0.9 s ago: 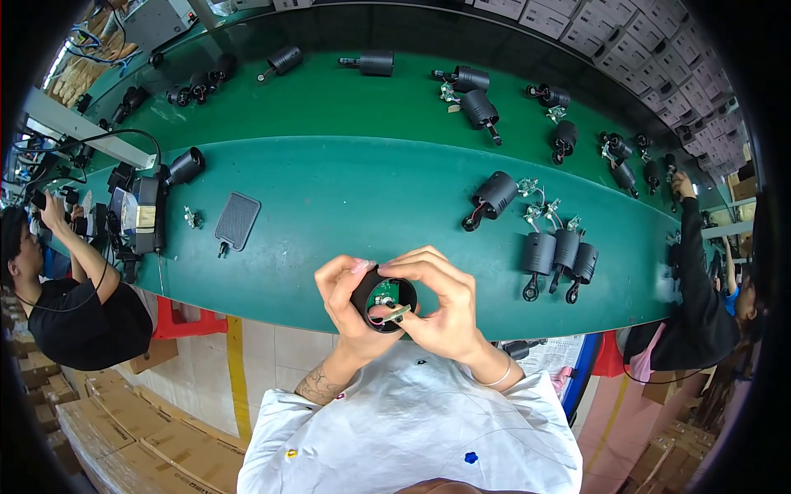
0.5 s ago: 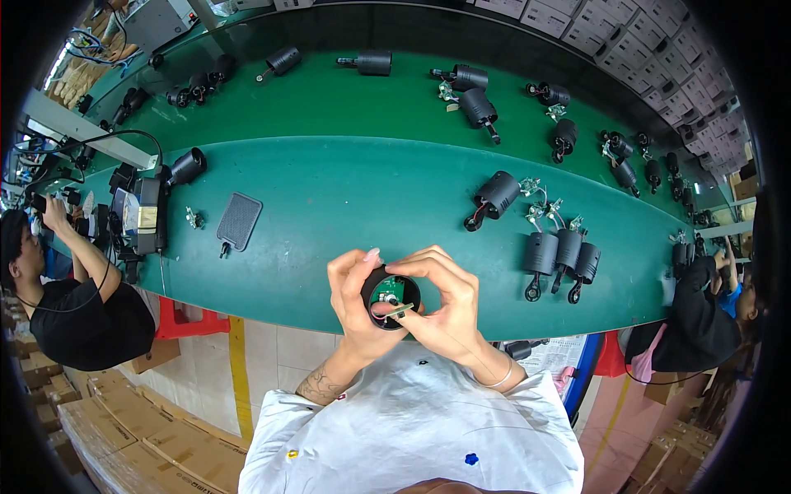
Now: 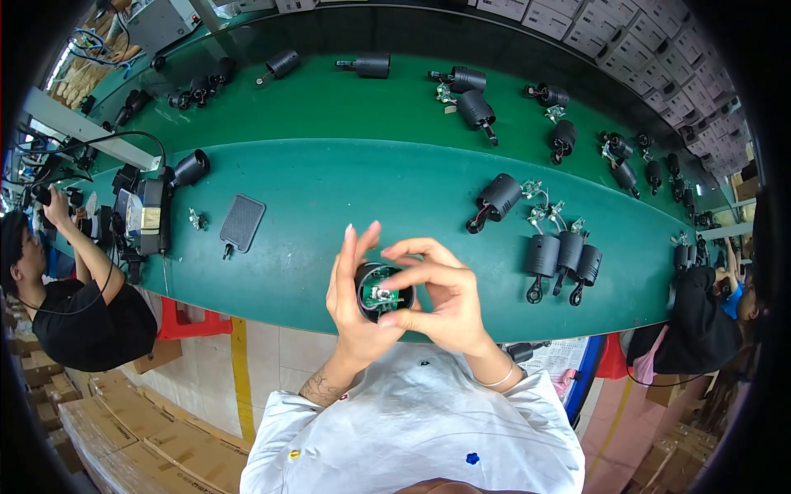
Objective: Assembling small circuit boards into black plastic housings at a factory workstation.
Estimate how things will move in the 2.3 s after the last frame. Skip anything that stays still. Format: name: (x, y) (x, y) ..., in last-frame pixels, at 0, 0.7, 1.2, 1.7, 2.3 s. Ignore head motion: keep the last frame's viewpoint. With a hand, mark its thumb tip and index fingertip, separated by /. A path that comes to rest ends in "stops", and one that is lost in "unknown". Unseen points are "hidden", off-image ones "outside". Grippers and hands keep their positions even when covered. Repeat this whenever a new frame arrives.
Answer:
left hand: (411, 290)/(361, 234) (413, 289)/(379, 258) (408, 286)/(386, 280) (406, 289)/(374, 284) (414, 295)/(384, 275)
right hand: (378, 310)/(386, 273) (395, 309)/(404, 295) (395, 305)/(397, 296) (379, 307)/(392, 282) (382, 307)/(412, 266)

